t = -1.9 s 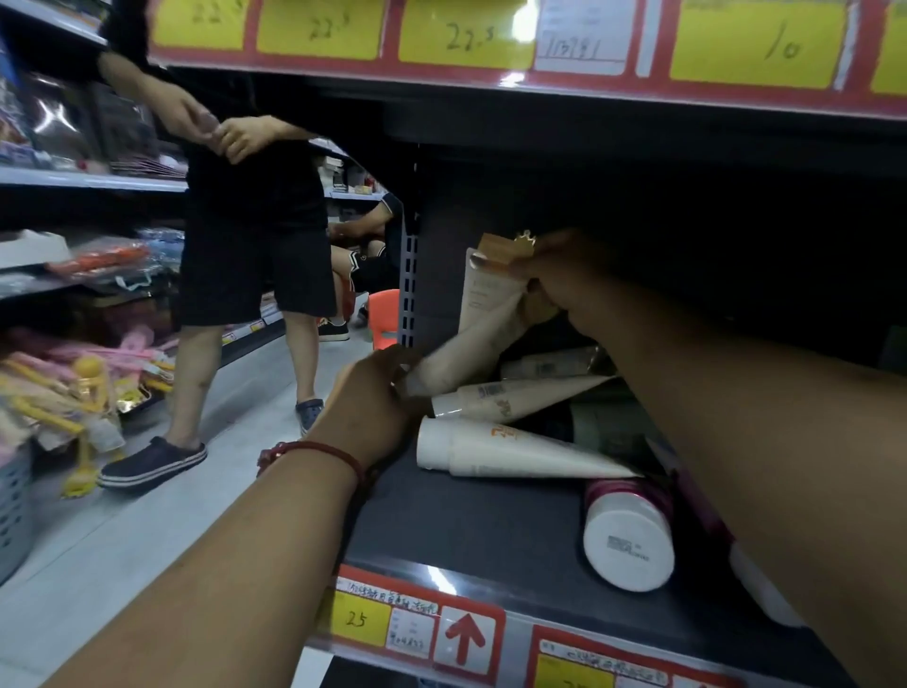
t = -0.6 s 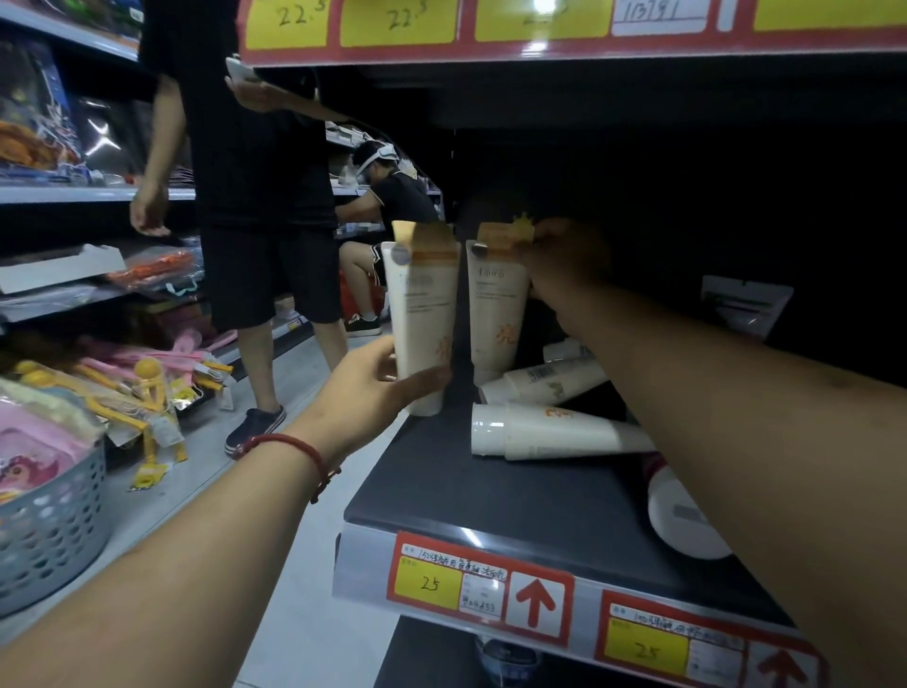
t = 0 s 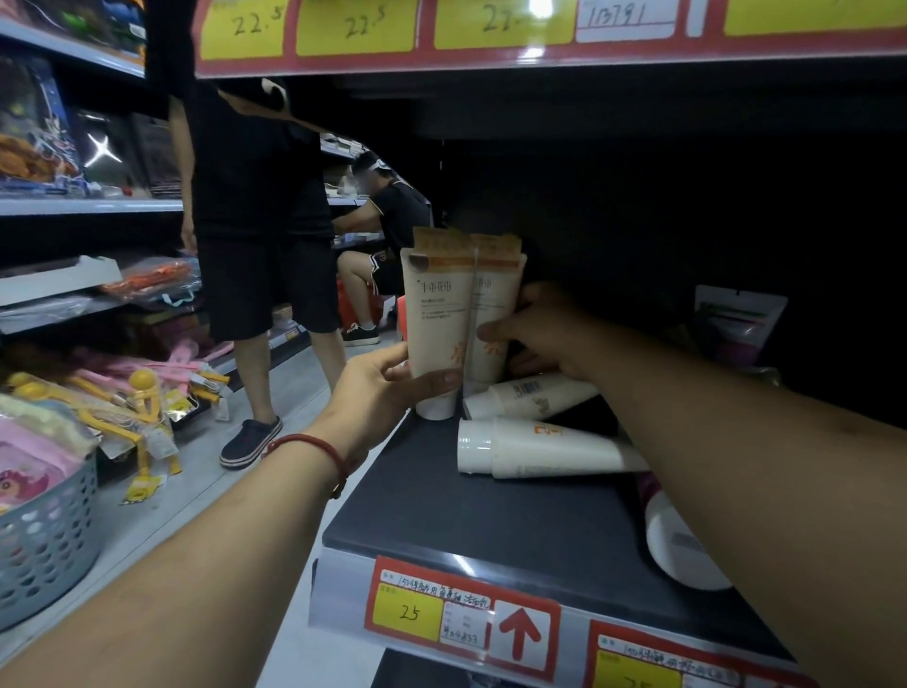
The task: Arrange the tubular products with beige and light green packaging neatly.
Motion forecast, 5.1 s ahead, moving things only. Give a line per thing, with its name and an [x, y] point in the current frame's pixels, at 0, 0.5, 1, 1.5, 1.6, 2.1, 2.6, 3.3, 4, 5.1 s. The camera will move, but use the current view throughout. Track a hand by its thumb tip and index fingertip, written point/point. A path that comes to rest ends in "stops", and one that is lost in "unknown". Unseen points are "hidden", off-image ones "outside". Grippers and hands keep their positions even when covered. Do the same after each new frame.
beige tube with orange top: [438, 321] [452, 318] [459, 315] [461, 314] [461, 314] [472, 321] [472, 321] [472, 321] [472, 321] hidden
beige tube with orange top: [546, 448] [546, 448] [546, 448] [546, 448] [546, 448] [546, 448] [538, 448] [487, 457] [524, 473] [469, 341]
cream tube with green top: [531, 399] [531, 399] [531, 399] [531, 399] [531, 399] [518, 405] [525, 402] [386, 361] [345, 352] [342, 359]
left hand: [453, 384]/[452, 348] [457, 384]/[453, 356] [477, 378]/[462, 368] [461, 380]/[464, 367] [458, 376]/[456, 372] [461, 405]/[477, 370] [452, 413]/[456, 393] [372, 453]/[365, 415] [383, 448]/[383, 397] [365, 442]/[385, 398]
right hand: [479, 333]/[488, 312] [482, 335]/[485, 314] [490, 336]/[489, 308] [491, 323]/[488, 305] [489, 321]/[489, 309] [572, 377]/[559, 357] [553, 490]/[543, 442] [541, 442]/[512, 409] [486, 449]/[504, 428] [451, 392]/[479, 362]

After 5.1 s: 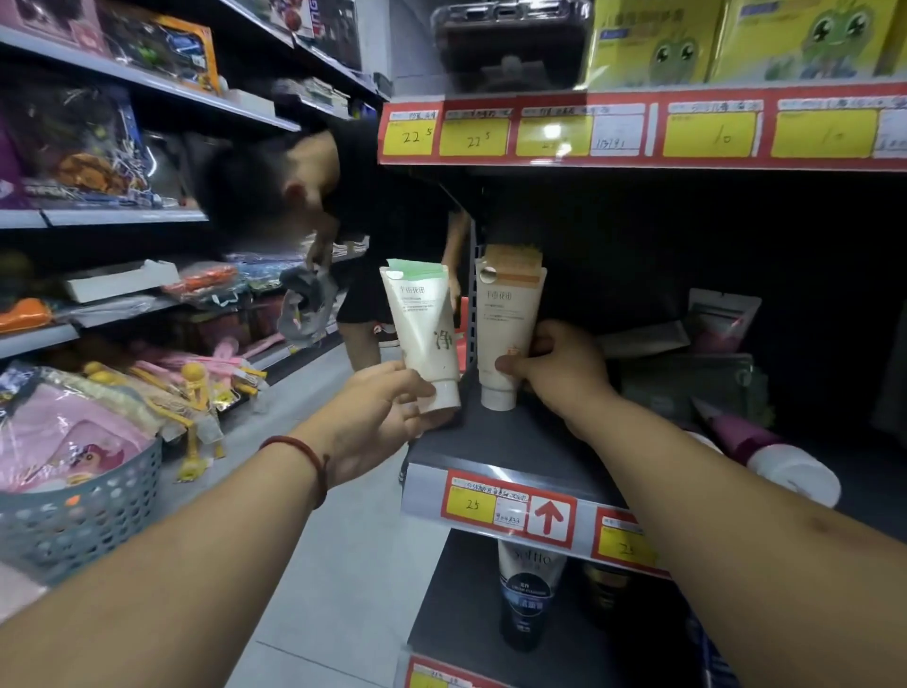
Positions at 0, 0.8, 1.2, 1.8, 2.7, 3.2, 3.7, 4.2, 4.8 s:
beige tube with orange top: [506, 329] [519, 328] [521, 328] [564, 316] stops
cream tube with green top: [425, 333] [483, 341] [482, 338] [579, 325] [601, 353] [613, 356] [623, 359] [622, 343] [557, 344]
pink and white tube: [665, 460] [665, 460] [665, 460] [665, 460] [665, 460] [665, 460] [783, 476] [816, 484] [816, 484]
pink and white tube: [765, 454] [765, 454] [765, 454] [765, 454] [765, 454] [774, 475] [864, 489] hidden hidden
left hand: [434, 396]/[444, 368] [462, 415]/[466, 378] [459, 414]/[467, 379] [586, 444]/[570, 382] [623, 452]/[587, 400] [613, 409]/[565, 396] [813, 493]/[801, 437] [659, 401]/[595, 378] [601, 432]/[538, 395]
right hand: [494, 365]/[515, 344] [503, 357]/[520, 344] [523, 343]/[531, 327] [560, 370]/[556, 349] [713, 394]/[683, 378] [759, 427]/[792, 447] [848, 446]/[893, 467] [797, 411]/[792, 403] [699, 336]/[674, 330]

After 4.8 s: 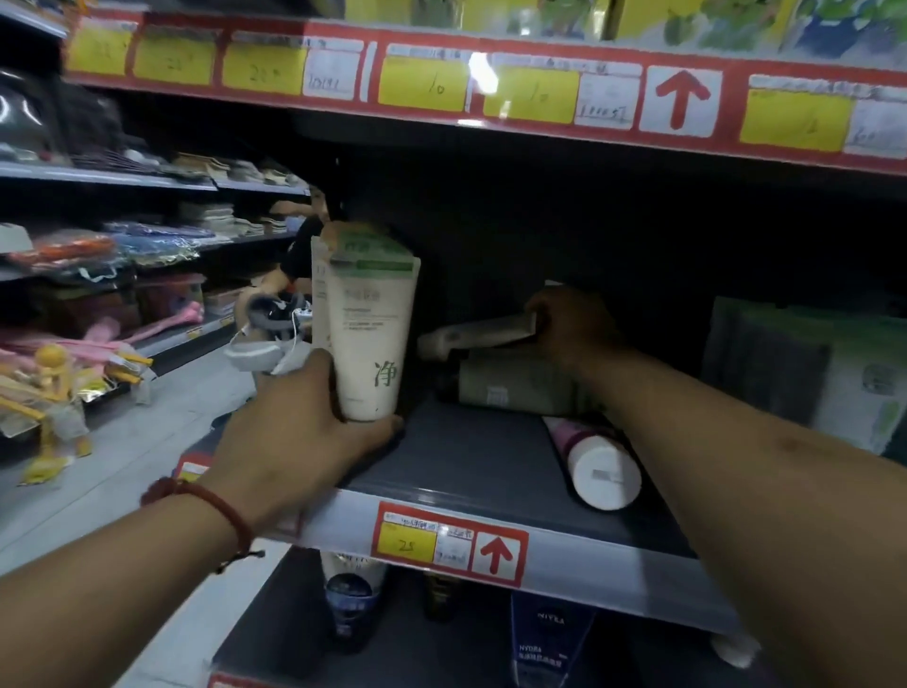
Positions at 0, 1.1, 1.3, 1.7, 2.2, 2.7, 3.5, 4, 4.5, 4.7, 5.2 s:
cream tube with green top: [368, 326] [308, 308] [307, 308] [311, 310] [319, 310] [330, 311] [336, 313] [356, 316] [412, 314] stops
cream tube with green top: [482, 335] [421, 304] [412, 302] [412, 301] [411, 297] [419, 297] [418, 297] [403, 240] [403, 240] [403, 240] hidden
left hand: [406, 421]/[354, 382] [349, 385]/[307, 376] [349, 387]/[307, 383] [351, 386]/[309, 378] [351, 387]/[312, 379] [357, 391]/[316, 382] [362, 392]/[322, 377] [390, 403]/[349, 379] [359, 399]/[336, 381] [367, 384]/[321, 364] [375, 356]/[331, 345]
right hand: [542, 326]/[523, 319] [408, 243]/[413, 225] [405, 273]/[427, 240] [411, 322]/[428, 317] [413, 316]/[423, 316] [422, 311]/[431, 306] [419, 315]/[432, 310] [373, 352]/[374, 341] [419, 330]/[423, 327] stops

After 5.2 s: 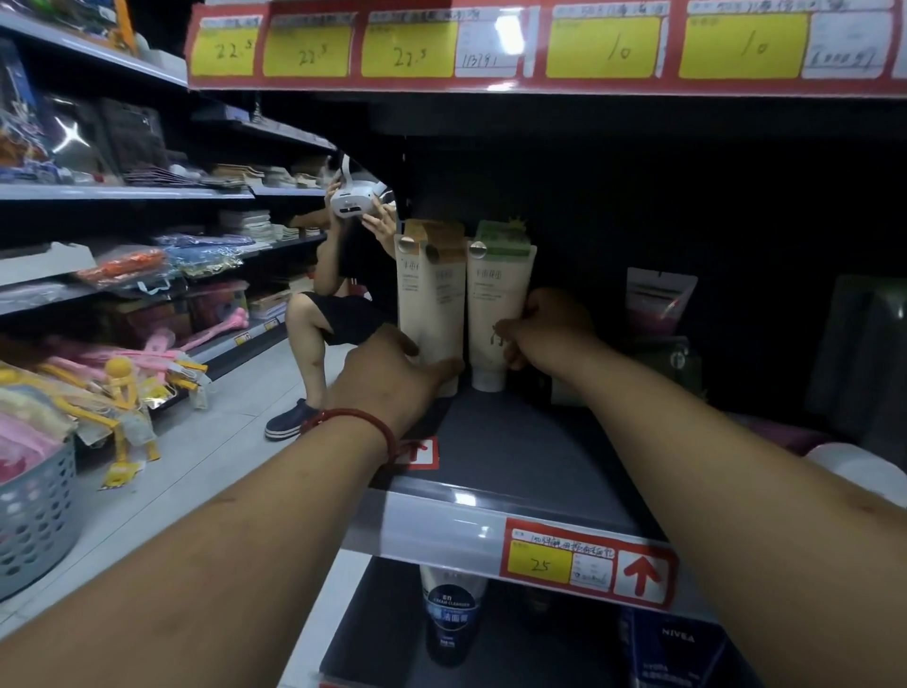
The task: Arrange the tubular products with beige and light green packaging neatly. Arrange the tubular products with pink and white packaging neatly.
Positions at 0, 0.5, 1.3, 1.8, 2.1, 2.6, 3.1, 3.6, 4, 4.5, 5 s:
cream tube with green top: [497, 309] [492, 306] [492, 303] [485, 307] [488, 308] [499, 304] [526, 291] stops
light green tube: [617, 373] [617, 373] [617, 373] [617, 373] [617, 373] [617, 373] [728, 384] [713, 378] [719, 364] [623, 314] [617, 310]
light green tube: hidden hidden hidden hidden hidden hidden hidden hidden [654, 392] [621, 370] [591, 309]
left hand: [465, 359]/[415, 348] [446, 369]/[403, 357] [409, 342]/[410, 333] [408, 350]/[404, 333] [420, 377]/[399, 350] [431, 359]/[420, 336] [575, 384]/[558, 335] [598, 403]/[590, 350] [590, 386]/[579, 341] [556, 360]/[524, 325] [529, 357]/[496, 286]
right hand: [498, 323]/[505, 322] [493, 319]/[504, 312] [497, 317]/[510, 309] [489, 317]/[504, 311] [497, 320]/[512, 313] [511, 331]/[525, 312] [672, 355]/[665, 331] [682, 355]/[683, 361] [692, 399]/[694, 390] [679, 372]/[678, 358] [624, 261]/[627, 272]

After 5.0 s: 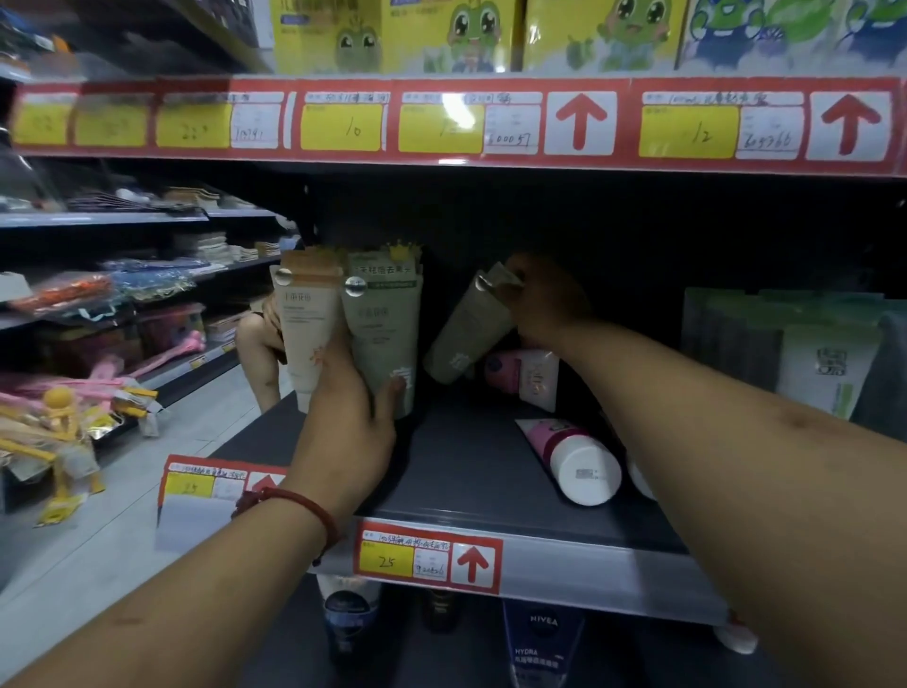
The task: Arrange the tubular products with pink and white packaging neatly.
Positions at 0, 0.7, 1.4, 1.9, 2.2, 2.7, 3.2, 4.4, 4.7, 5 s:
light green tube: [383, 333] [378, 334] [375, 333] [399, 333] [451, 329] [460, 318] [456, 316] [448, 315] stops
light green tube: [473, 325] [448, 316] [451, 313] [457, 305] hidden hidden hidden hidden hidden hidden
pink and white tube: [519, 376] [519, 376] [519, 376] [519, 376] [519, 376] [519, 376] [519, 376] [519, 376] [539, 377] [547, 376]
left hand: [397, 372]/[363, 309] [397, 373]/[361, 309] [394, 370]/[374, 338] [409, 376]/[392, 340] [442, 381]/[431, 354] [432, 404]/[440, 387] [399, 388]/[382, 373] [451, 388]/[438, 373] [508, 391]/[524, 368] [534, 399]/[543, 333]
right hand: [497, 281]/[500, 291] [444, 280]/[451, 279] [444, 339]/[452, 323] [471, 367]/[464, 345] [448, 362]/[459, 357] [460, 343]/[476, 339] [451, 341]/[468, 342] [548, 352]/[554, 341] [548, 319]/[563, 324] [549, 310]/[562, 303]

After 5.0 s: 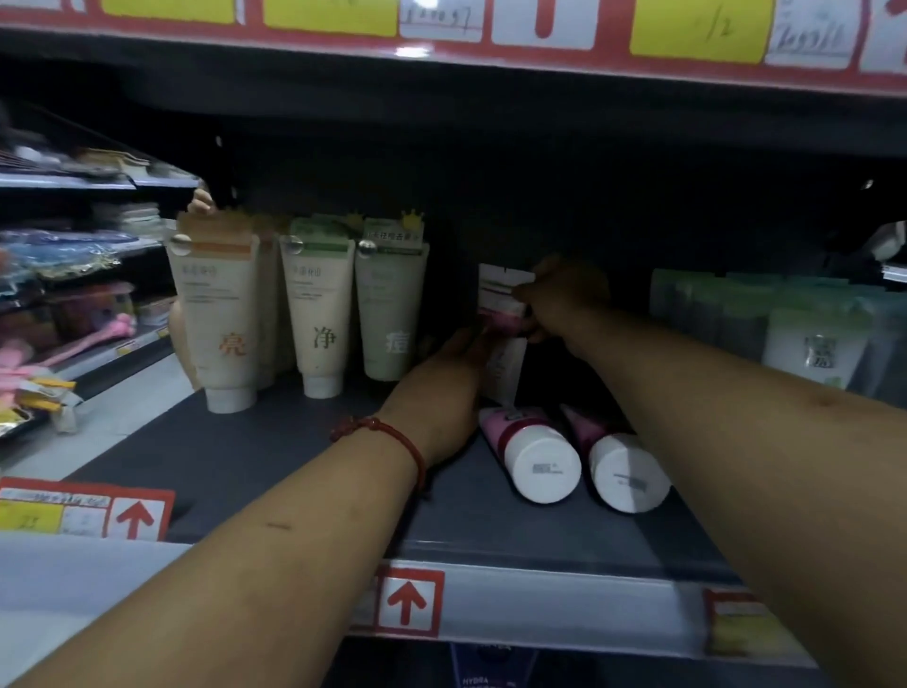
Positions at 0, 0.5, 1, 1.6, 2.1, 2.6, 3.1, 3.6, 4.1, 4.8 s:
pink and white tube: [531, 451] [531, 451] [531, 451] [531, 451] [531, 451] [531, 451] [531, 451] [531, 451] [531, 451] [522, 473]
pink and white tube: [503, 305] [543, 338] [529, 332] [530, 340] [540, 335] [532, 323] [550, 304] [539, 275] stops
pink and white tube: [500, 369] [505, 380] [488, 332] [475, 332] [481, 330] [484, 332] [517, 339] [543, 339] [541, 338] [562, 345]
left hand: [488, 392]/[500, 318] [489, 379]/[489, 348] [486, 317]/[463, 314] [488, 368]/[458, 331] [490, 369]/[458, 340] [493, 366]/[467, 339] [507, 378]/[505, 359] [500, 387]/[521, 383] [507, 386]/[526, 373] [573, 433]/[506, 435]
right hand: [507, 292]/[521, 285] [547, 278]/[560, 288] [526, 288]/[544, 281] [520, 306]/[519, 295] [535, 330]/[533, 319] [517, 359]/[518, 343] [538, 365]/[535, 362] [561, 368]/[556, 371] [557, 362]/[552, 368] [551, 443]/[601, 435]

